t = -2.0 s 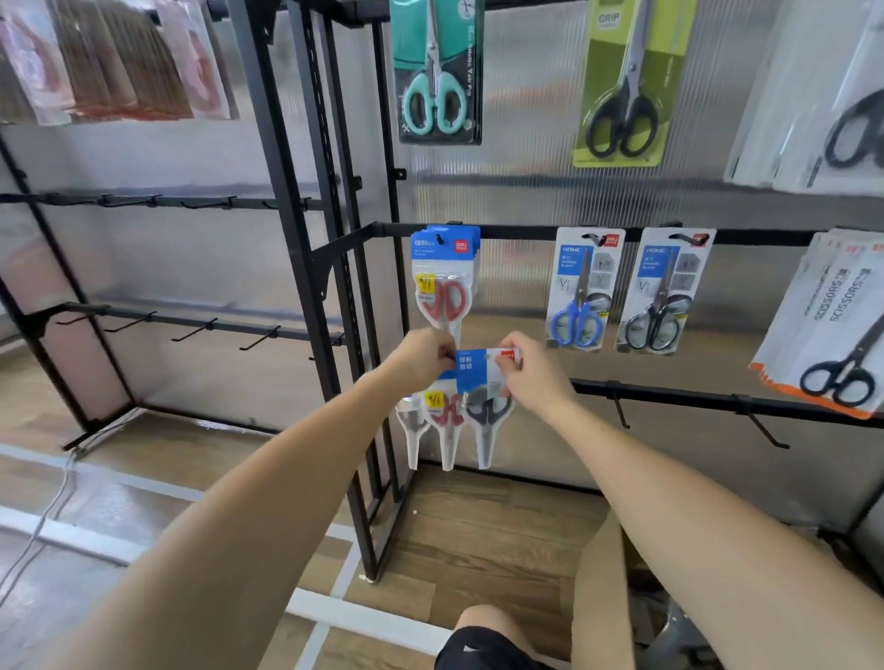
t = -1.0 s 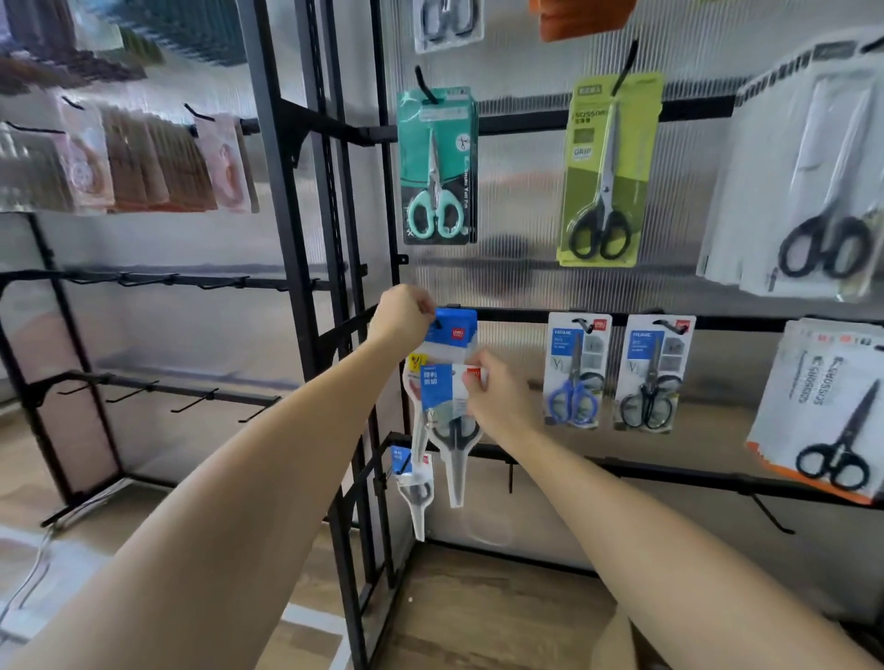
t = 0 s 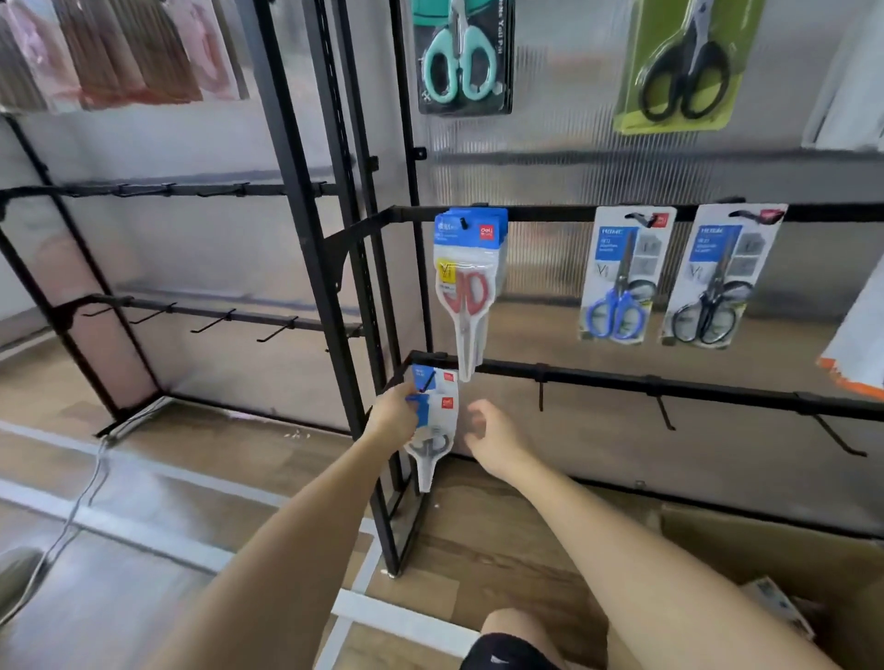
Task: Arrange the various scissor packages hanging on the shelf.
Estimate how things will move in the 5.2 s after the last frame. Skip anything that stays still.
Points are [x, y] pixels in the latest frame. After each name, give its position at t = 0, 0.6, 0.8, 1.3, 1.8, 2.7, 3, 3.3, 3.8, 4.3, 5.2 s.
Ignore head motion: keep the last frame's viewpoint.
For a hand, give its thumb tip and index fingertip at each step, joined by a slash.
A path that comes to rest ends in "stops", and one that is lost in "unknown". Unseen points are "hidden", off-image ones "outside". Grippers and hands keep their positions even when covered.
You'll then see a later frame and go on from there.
black-handled scissors pack with blue-white header: [430, 439] [417, 431] [425, 422] [433, 417] stops
black-handled scissors pack with blue-white header: hidden hidden hidden hidden [797, 636] [797, 636] [797, 636] [797, 636] [797, 636] [797, 636] [561, 660]
left hand: [408, 404]/[418, 391] [402, 394]/[408, 387] [402, 395]/[403, 377] [557, 496]/[549, 482] outside/[754, 647] outside [630, 664]/[628, 639] [532, 629]/[525, 609] [556, 637]/[551, 625] [566, 630]/[566, 607] [517, 638]/[511, 646]
right hand: [468, 432]/[464, 412] [459, 436]/[454, 419] [467, 441]/[464, 419] [593, 512]/[592, 479] outside/[801, 666] outside/[738, 654] [683, 653]/[660, 611] [619, 651]/[598, 618] outside/[564, 625] outside/[587, 623] outside

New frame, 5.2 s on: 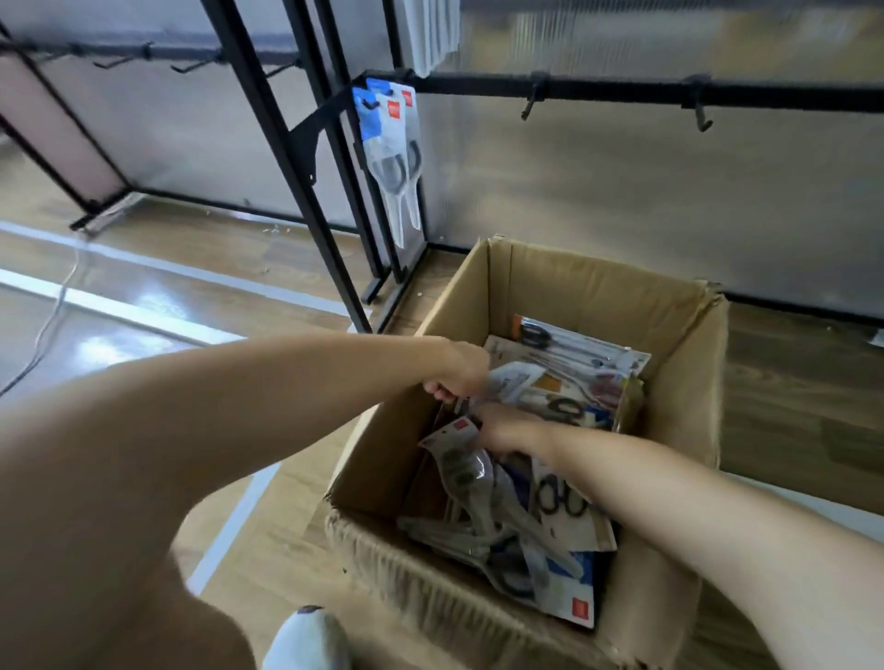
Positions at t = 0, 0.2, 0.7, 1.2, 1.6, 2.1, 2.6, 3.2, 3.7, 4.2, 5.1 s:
black-handled scissors pack with blue-white header: [504, 383] [534, 368] [551, 212] [432, 190] [416, 161] [394, 195] [360, 173] [362, 188] [356, 156] [371, 177] [359, 157]
black-handled scissors pack with blue-white header: [466, 470] [483, 452] [555, 289] [478, 224] [474, 217] [466, 207] [440, 191] [441, 193] [453, 199] [454, 203] [386, 133]
left hand: [472, 382]/[465, 389] [475, 373]/[496, 365] [521, 199]/[503, 253] [446, 172]/[429, 184] [418, 151]/[417, 126] [405, 167]/[408, 141] [356, 124]/[360, 114] [351, 135]/[355, 131] [345, 103]/[347, 91] [359, 123]/[355, 105] [334, 32]/[347, 49]
right hand: [466, 443]/[469, 431] [482, 418]/[482, 392] [526, 249]/[522, 246] [488, 179]/[491, 156] [493, 174]/[503, 171] [485, 139]/[497, 158] [443, 120]/[451, 142] [439, 126]/[445, 140] [445, 129]/[454, 141] [443, 128]/[452, 139] [382, 20]/[388, 38]

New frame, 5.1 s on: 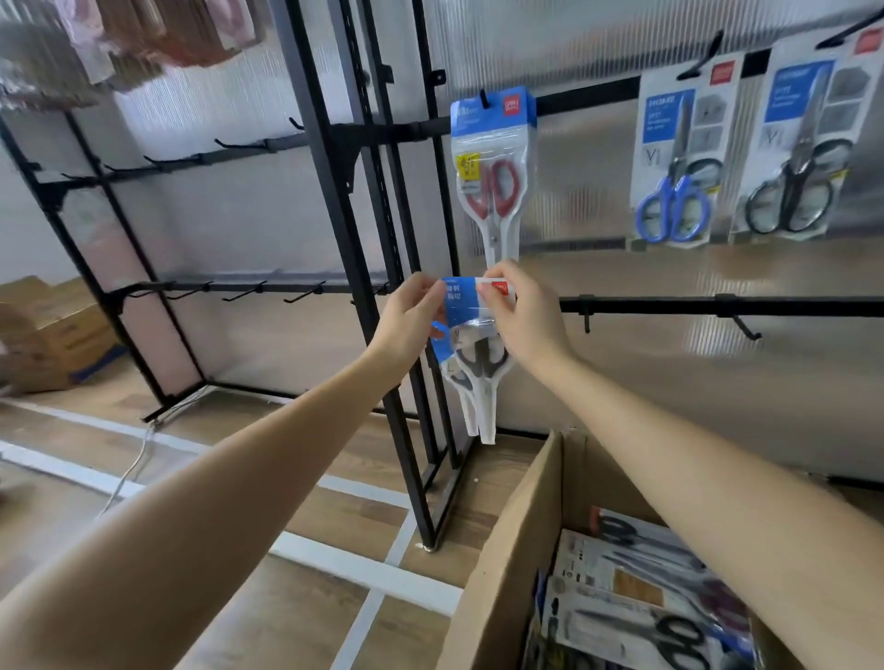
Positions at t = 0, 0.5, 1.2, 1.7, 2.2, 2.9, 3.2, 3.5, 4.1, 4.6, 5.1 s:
black-handled scissors pack with blue-white header: [479, 352] [461, 395] [459, 379] [463, 366] stops
red-handled scissors pack with blue header: hidden hidden hidden hidden hidden hidden hidden hidden [574, 636] [594, 559] [552, 465]
black-handled scissors pack with blue-white header: hidden hidden hidden hidden outside outside outside outside [648, 617] [635, 537] [605, 455]
left hand: [441, 287]/[448, 296] [441, 340]/[444, 336] [434, 328]/[438, 317] [483, 363]/[481, 358] [606, 477]/[603, 474] [542, 621]/[547, 617] [528, 645]/[534, 624] [531, 616]/[542, 605] [577, 593]/[576, 591] [597, 504]/[599, 505] [543, 426]/[560, 431]
right hand: [481, 281]/[484, 290] [496, 347]/[489, 342] [484, 382]/[476, 382] [517, 400]/[518, 408] [624, 499]/[628, 509] outside/[647, 666] outside outside [665, 619]/[640, 583] [621, 511]/[625, 505] [599, 428]/[585, 416]

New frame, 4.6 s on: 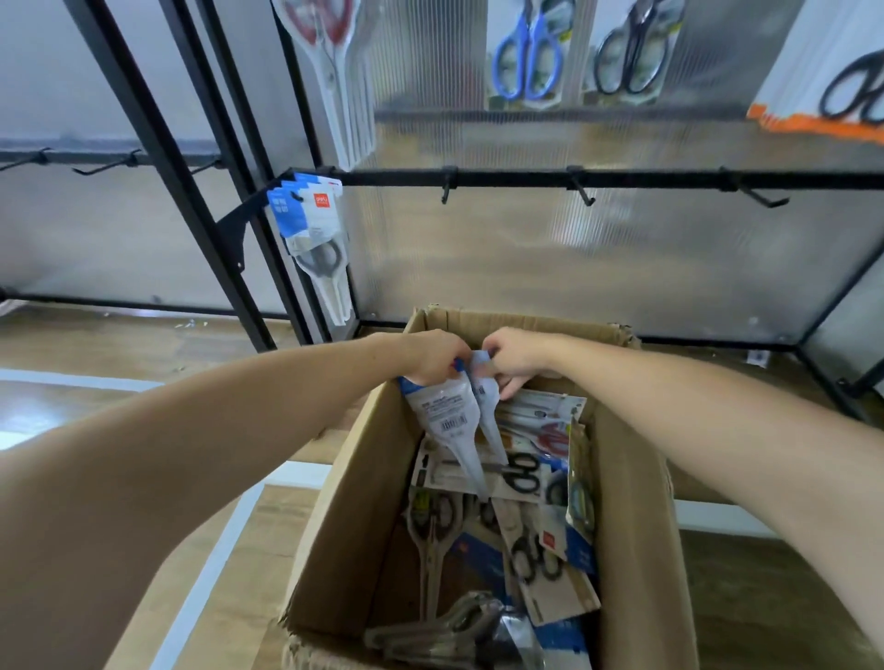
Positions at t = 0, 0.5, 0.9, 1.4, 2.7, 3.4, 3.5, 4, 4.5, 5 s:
red-handled scissors pack with blue header: [450, 417] [410, 339] [446, 322] [435, 311] [398, 291] [295, 286] [271, 287] [274, 298] [280, 289] [326, 235]
black-handled scissors pack with blue-white header: [485, 394] [460, 324] [470, 308] [480, 316] [441, 286] [360, 277] [345, 269] [309, 252] [317, 251] [320, 256]
left hand: [454, 370]/[457, 372] [402, 302]/[417, 305] [405, 291]/[425, 285] [415, 268]/[407, 263] [387, 231]/[386, 219] [236, 232]/[248, 226] [236, 236]/[252, 242] [244, 233]/[254, 242] [261, 232]/[269, 236] [293, 169]/[272, 140]
right hand: [476, 374]/[480, 370] [456, 301]/[445, 290] [471, 282]/[459, 274] [489, 273]/[482, 273] [433, 221]/[463, 220] [344, 201]/[352, 197] [329, 191]/[336, 198] [321, 213]/[306, 197] [320, 244]/[318, 224] [325, 170]/[341, 148]

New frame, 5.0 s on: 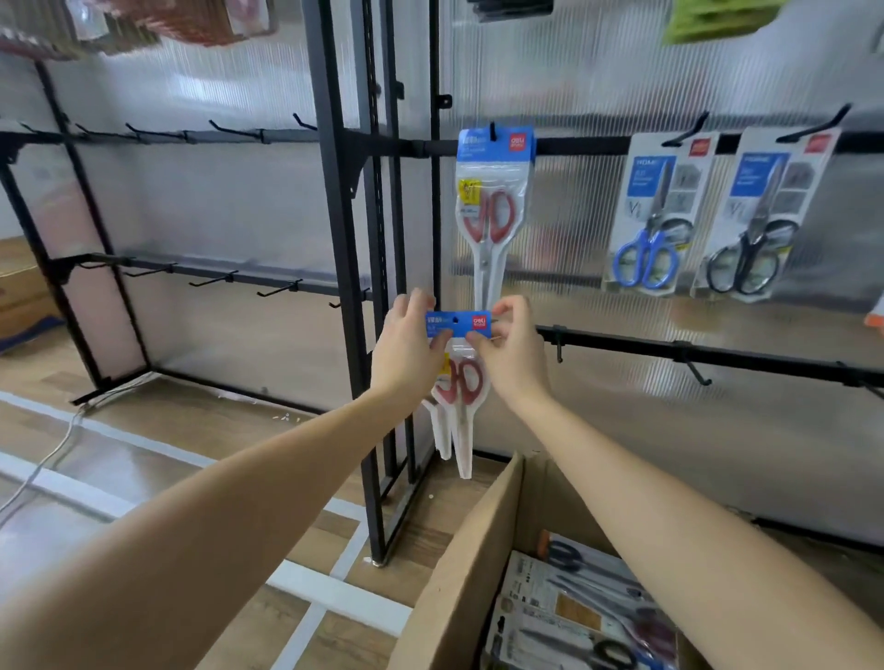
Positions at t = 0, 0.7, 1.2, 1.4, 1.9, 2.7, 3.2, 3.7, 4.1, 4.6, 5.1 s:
red-handled scissors pack with blue header: [461, 381] [510, 202] [493, 206] [497, 207] [489, 206] [490, 307] stops
red-handled scissors pack with blue header: [642, 629] [642, 629] [642, 629] [642, 629] [642, 629] [642, 629] [642, 629] [642, 629] [632, 661] [631, 641] [649, 655]
left hand: [446, 327]/[436, 306] [491, 144]/[485, 110] [475, 182]/[472, 151] [476, 191]/[473, 149] [482, 208]/[482, 200] [579, 541]/[578, 544] [568, 615]/[574, 599] [548, 581]/[552, 578] [560, 601]/[567, 590] [573, 621]/[590, 599] [558, 612]/[564, 602]
right hand: [471, 330]/[488, 316] [522, 147]/[512, 115] [514, 171]/[507, 129] [517, 170]/[516, 125] [518, 208]/[514, 166] [620, 577]/[603, 567] [636, 614]/[615, 594] [654, 658]/[640, 611] outside/[633, 622] [602, 635]/[619, 616] [621, 631]/[634, 632]

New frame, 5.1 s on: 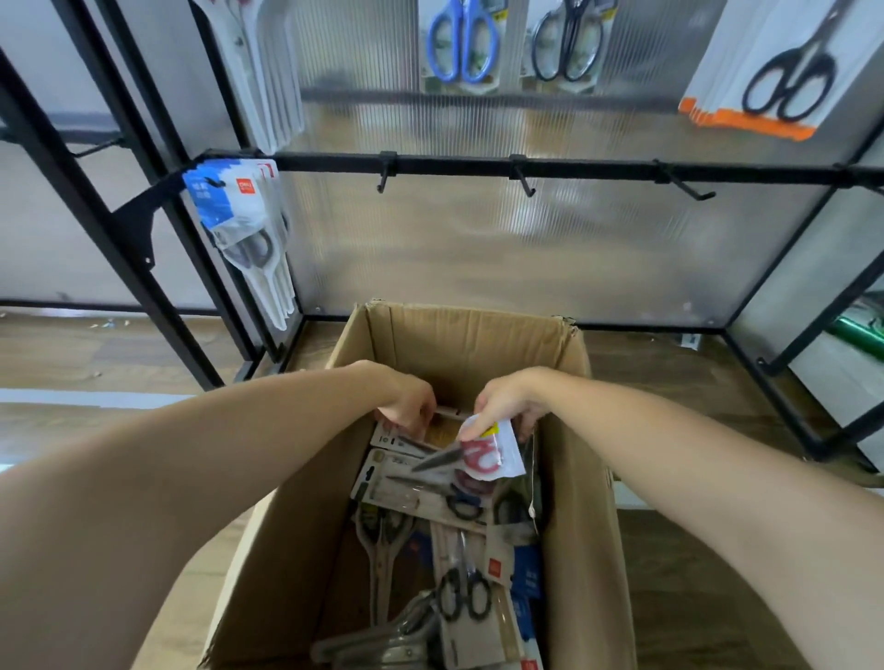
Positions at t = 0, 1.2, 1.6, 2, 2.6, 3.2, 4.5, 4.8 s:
red-handled scissors pack with blue header: [481, 453] [465, 459] [456, 455] [455, 418] [419, 321] [366, 238] [320, 200] [258, 73]
red-handled scissors pack with blue header: hidden [469, 573] [444, 532] [411, 492] [386, 341] [318, 237] [288, 203] [217, 86]
left hand: [413, 441]/[421, 432] [504, 585]/[462, 543] [447, 529]/[435, 527] [420, 492]/[405, 484] [383, 303]/[362, 313] [304, 153]/[299, 172] [271, 123]/[282, 126] outside
right hand: [465, 441]/[480, 438] [461, 491]/[492, 465] [462, 472]/[452, 434] [441, 419]/[446, 406] [422, 323]/[420, 305] [363, 165]/[356, 173] [353, 125]/[349, 127] outside

